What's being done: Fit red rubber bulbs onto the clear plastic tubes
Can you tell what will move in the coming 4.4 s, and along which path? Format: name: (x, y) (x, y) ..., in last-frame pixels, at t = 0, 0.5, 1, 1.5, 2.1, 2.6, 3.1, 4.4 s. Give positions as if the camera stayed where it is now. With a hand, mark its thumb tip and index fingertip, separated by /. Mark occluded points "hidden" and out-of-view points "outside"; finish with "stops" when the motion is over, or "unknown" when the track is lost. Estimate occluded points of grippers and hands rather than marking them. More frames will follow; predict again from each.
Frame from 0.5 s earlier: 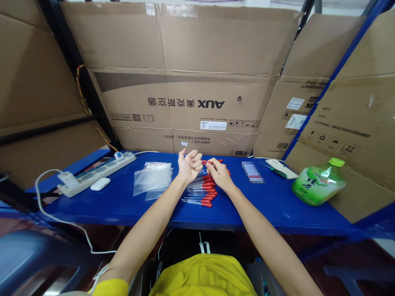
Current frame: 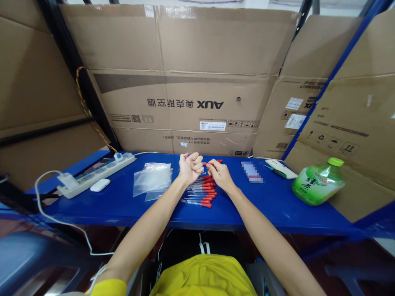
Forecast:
red rubber bulb: (206, 164) (207, 165) (207, 165) (207, 164) (210, 165) (210, 172) hidden hidden
left hand: (191, 152)/(190, 161) (192, 154)/(190, 161) (192, 154)/(190, 162) (192, 152)/(191, 161) (187, 152)/(189, 156) (199, 173)/(196, 172) (205, 167)/(204, 167) (185, 152)/(188, 160)
right hand: (208, 165)/(208, 170) (208, 165)/(208, 172) (207, 166)/(207, 172) (207, 164)/(208, 170) (209, 169)/(210, 170) (208, 170)/(208, 175) (210, 165)/(209, 162) (224, 167)/(219, 162)

